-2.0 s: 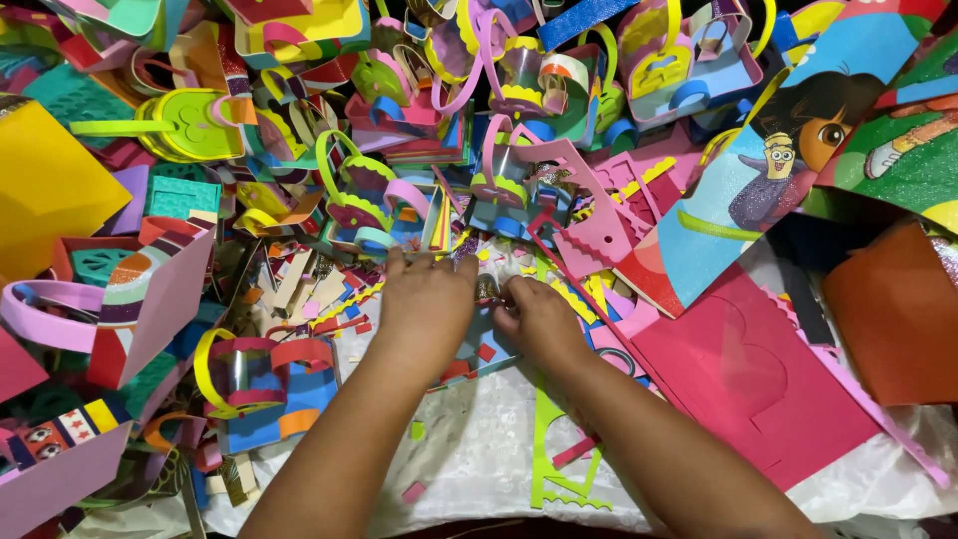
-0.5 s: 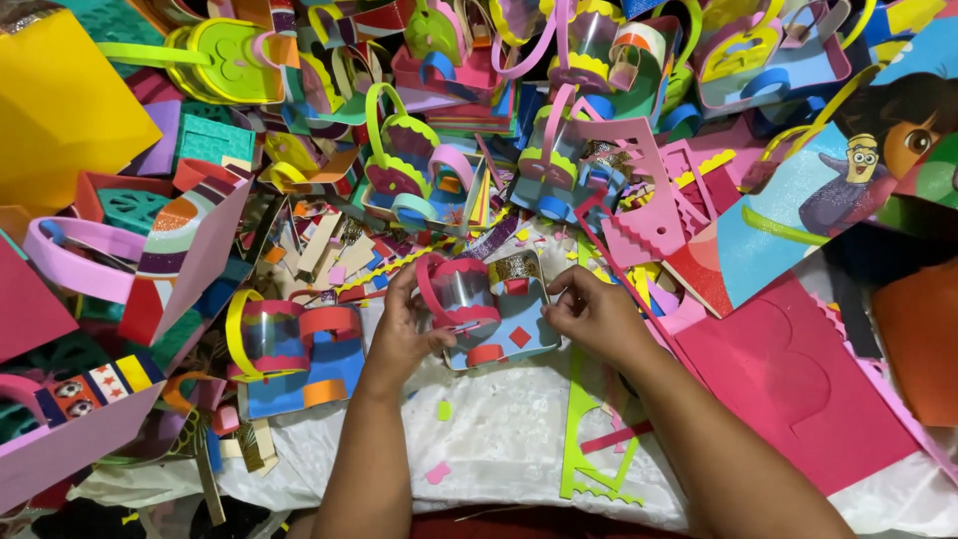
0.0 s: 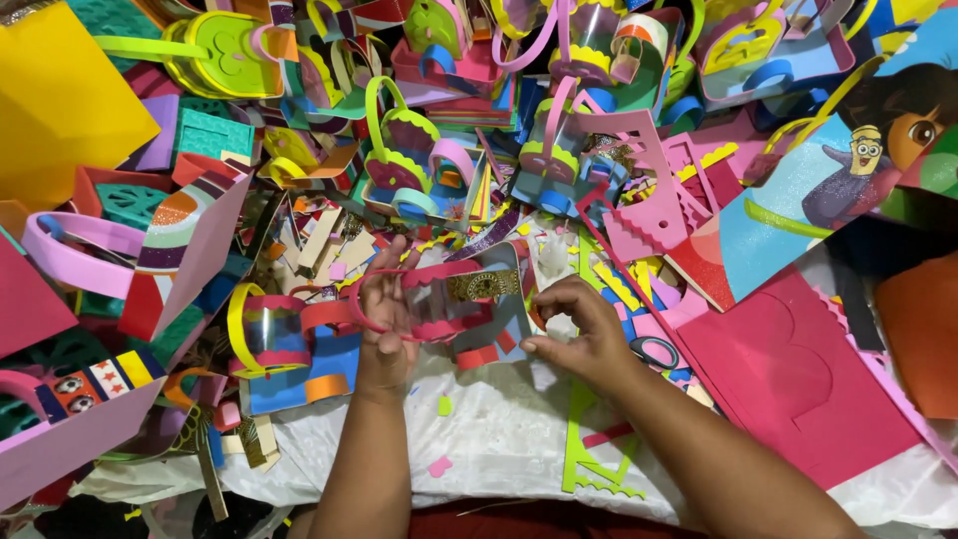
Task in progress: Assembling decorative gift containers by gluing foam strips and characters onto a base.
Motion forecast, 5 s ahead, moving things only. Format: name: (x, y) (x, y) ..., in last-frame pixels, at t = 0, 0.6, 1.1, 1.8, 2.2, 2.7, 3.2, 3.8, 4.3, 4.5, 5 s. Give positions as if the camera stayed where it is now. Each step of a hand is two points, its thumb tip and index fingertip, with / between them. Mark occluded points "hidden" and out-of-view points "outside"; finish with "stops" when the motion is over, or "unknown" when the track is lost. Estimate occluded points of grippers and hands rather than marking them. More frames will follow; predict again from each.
light blue tray with red-trimmed clear cup: (472, 307) (500, 312) (506, 311) (519, 311) (531, 311) (487, 325) (495, 324) stops
gold glitter foam strip: (484, 284) (533, 315) (542, 323) (565, 332) (595, 310) (518, 320) (536, 332) (385, 341) (467, 353) (445, 347) (456, 360)
small white glue bottle: hidden hidden hidden hidden hidden hidden (552, 257) (552, 257) (564, 270) (591, 273) (597, 279)
left hand: (383, 366)/(383, 253) (468, 368)/(408, 262) (465, 366)/(424, 292) (466, 375)/(447, 316) (469, 380)/(458, 326) (457, 394)/(406, 328) (517, 368)/(501, 317) (411, 335)/(413, 315) (469, 354)/(461, 286) (443, 342)/(460, 321) (464, 360)/(478, 334)
right hand: (522, 340)/(538, 299) (560, 315)/(548, 244) (569, 320)/(547, 250) (571, 315)/(563, 240) (576, 309)/(583, 228) (539, 316)/(528, 260) (539, 304)/(541, 301) (536, 270)/(558, 226) (562, 284)/(549, 251) (578, 284)/(567, 259) (580, 286)/(581, 278)

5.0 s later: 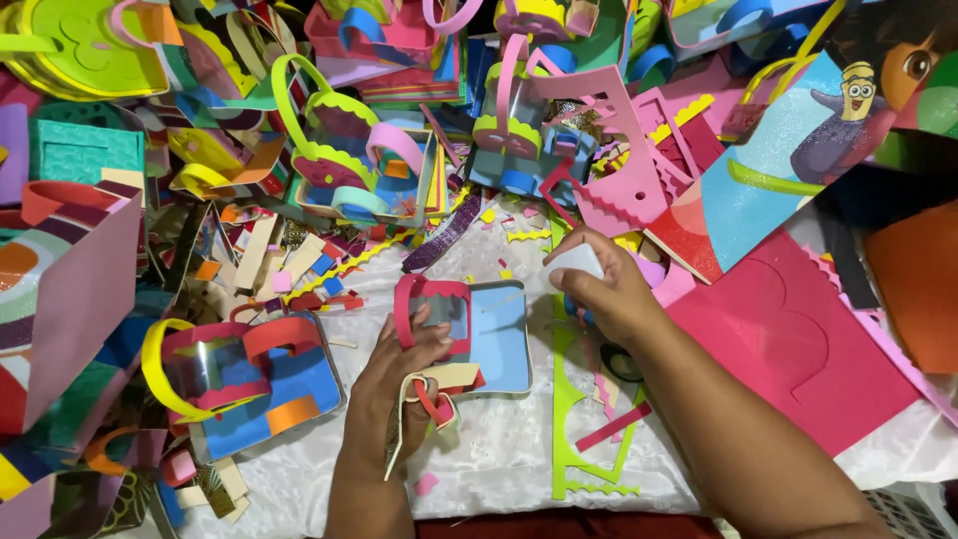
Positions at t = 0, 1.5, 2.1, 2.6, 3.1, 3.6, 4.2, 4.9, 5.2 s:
gold glitter foam strip: (424, 383) (436, 380) (437, 381) (447, 413) (407, 423) (530, 379) (495, 325) (478, 313) (474, 311)
small white glue bottle: (575, 265) (536, 286) (539, 284) (522, 250) (505, 239) (511, 245) stops
left hand: (432, 384)/(447, 348) (443, 394)/(456, 345) (446, 396)/(459, 348) (467, 403)/(455, 351) (403, 434)/(416, 396) (483, 421)/(477, 392) (445, 370)/(433, 346) (445, 357)/(436, 340) (450, 364)/(458, 365)
right hand: (557, 274)/(557, 264) (518, 292)/(523, 283) (521, 288)/(526, 278) (514, 267)/(536, 246) (509, 254)/(517, 221) (575, 353)/(575, 314) (517, 346)/(503, 320) (490, 315)/(482, 304) (487, 318)/(471, 304)

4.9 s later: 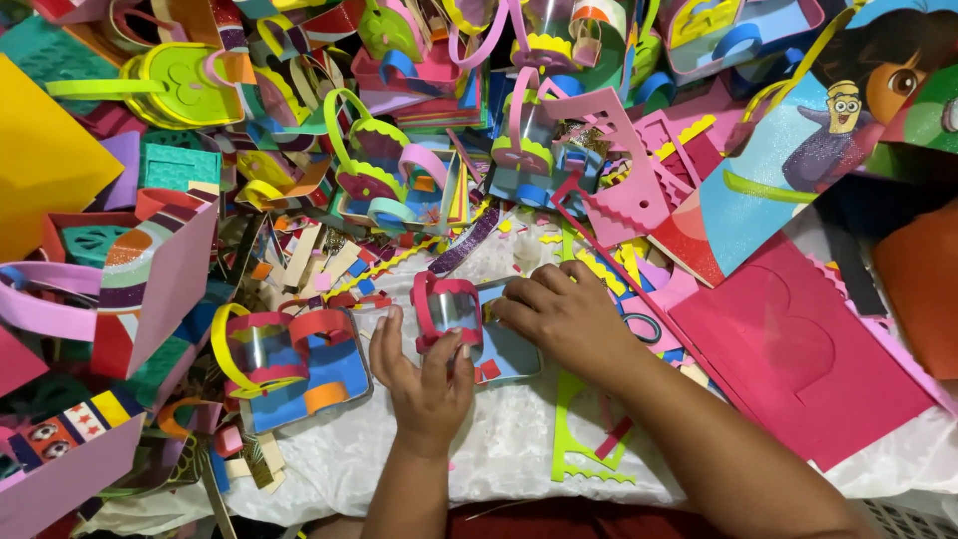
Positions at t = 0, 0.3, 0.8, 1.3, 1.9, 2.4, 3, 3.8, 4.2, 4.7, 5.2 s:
light blue tray with red-trimmed clear cup: (481, 329) (481, 329) (476, 334) (476, 331) (474, 329) (473, 325) (501, 340) (503, 344) (497, 343) (493, 345) (497, 338)
gold glitter foam strip: (493, 311) (489, 310) (489, 308) (487, 309) (488, 304) (500, 295) (512, 292) (493, 294) (491, 299) (489, 298) (492, 305)
small white glue bottle: (525, 253) (525, 253) (525, 253) (525, 253) (525, 253) (525, 253) (525, 253) (525, 253) (525, 253) (529, 258) (567, 257)
left hand: (461, 349)/(453, 334) (466, 357)/(473, 358) (507, 379)/(501, 341) (491, 362)/(484, 353) (472, 361)/(479, 339) (485, 357)/(485, 325) (494, 320)/(491, 306) (491, 306)/(502, 303) (494, 307)/(500, 307) (495, 305)/(501, 304) (481, 312)/(493, 302)
right hand: (503, 314)/(497, 304) (501, 316)/(487, 304) (502, 317)/(494, 304) (496, 321)/(490, 308) (510, 314)/(501, 289) (529, 303)/(525, 272) (516, 313)/(522, 290) (519, 308)/(523, 295) (548, 271)/(555, 258) (532, 268)/(534, 240) (567, 269)/(555, 245)

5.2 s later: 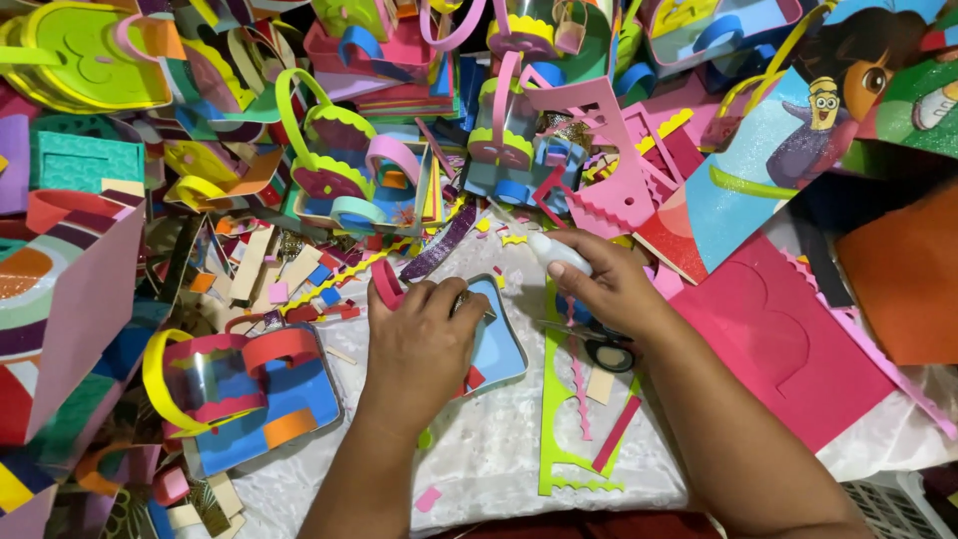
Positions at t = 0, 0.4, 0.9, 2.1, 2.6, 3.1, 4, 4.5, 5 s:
light blue tray with red-trimmed clear cup: (488, 344) (484, 347) (486, 349) (488, 354) (491, 351) (490, 356) (483, 359) (457, 346) (465, 342)
small white glue bottle: (558, 255) (595, 264) (556, 312) (558, 234) (516, 261) stops
left hand: (468, 317)/(481, 305) (476, 310)/(480, 309) (478, 307)/(485, 306) (479, 313)/(488, 310) (481, 313)/(494, 306) (486, 316)/(495, 304) (486, 333)/(484, 310) (429, 331)/(418, 267) (442, 352)/(427, 335)
right hand: (556, 267)/(542, 242) (581, 268)/(584, 237) (533, 310)/(536, 286) (562, 248)/(582, 229) (523, 274)/(524, 241) (501, 331)/(506, 287) (498, 312)/(480, 275) (509, 335)/(495, 273) (516, 348)/(495, 273)

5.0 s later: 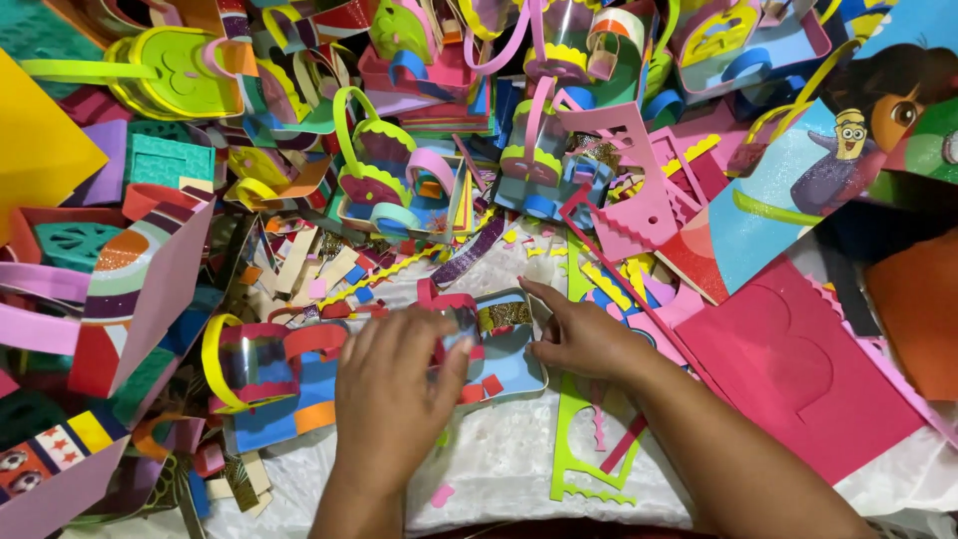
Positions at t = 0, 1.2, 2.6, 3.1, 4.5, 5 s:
light blue tray with red-trimmed clear cup: (485, 343) (484, 310) (470, 289) (466, 292) (461, 334) (449, 341)
gold glitter foam strip: (504, 314) (527, 286) (500, 341) (497, 358) (519, 343) (515, 358)
left hand: (464, 346)/(451, 330) (442, 386)/(367, 305) (500, 378)/(493, 369) (497, 375)/(482, 373) (378, 371)/(409, 281) (366, 360)/(417, 304)
right hand: (534, 352)/(518, 280) (554, 342)/(546, 233) (529, 328)/(526, 267) (526, 335)/(517, 281) (529, 331)/(502, 288) (539, 319)/(511, 315)

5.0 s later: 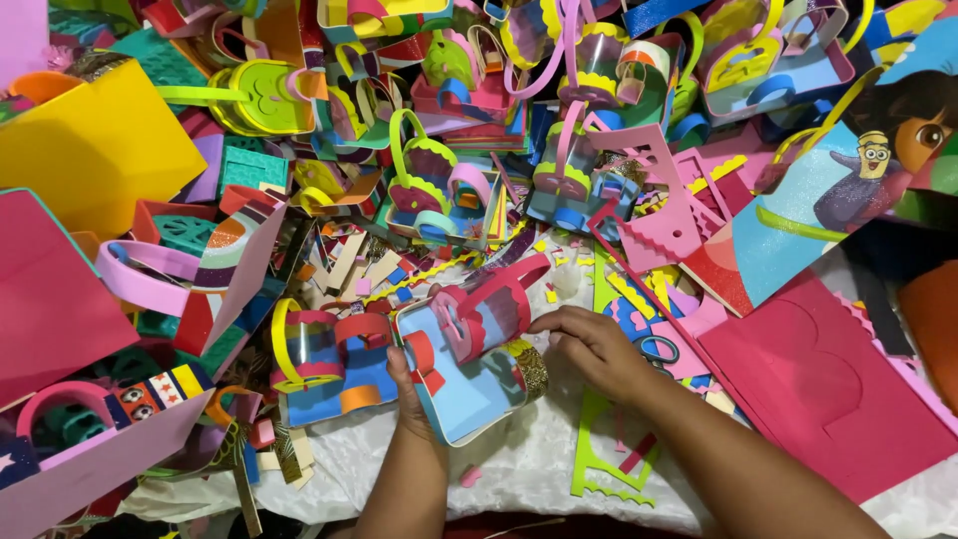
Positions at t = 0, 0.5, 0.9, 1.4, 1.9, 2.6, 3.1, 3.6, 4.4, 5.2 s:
light blue tray with red-trimmed clear cup: (469, 347) (473, 343) (480, 344) (483, 344) (483, 344) (482, 343) (466, 335) (469, 319) (495, 311) (504, 316)
gold glitter foam strip: (528, 367) (530, 356) (538, 353) (543, 352) (543, 353) (541, 351) (518, 326) (526, 284) (537, 300) (549, 319)
left hand: (393, 358)/(441, 312) (393, 331)/(458, 324) (398, 317)/(448, 325) (398, 321)/(445, 331) (398, 327)/(444, 339) (398, 331)/(441, 345) (389, 334)/(432, 348) (369, 346)/(435, 299) (449, 351)/(431, 276) (457, 361)/(436, 276)
right hand: (554, 333)/(528, 328) (547, 366)/(541, 378) (543, 371)/(549, 381) (540, 371)/(544, 381) (541, 367)/(546, 377) (543, 368)/(548, 380) (566, 341)/(536, 318) (549, 336)/(549, 279) (521, 358)/(515, 348) (527, 361)/(515, 349)

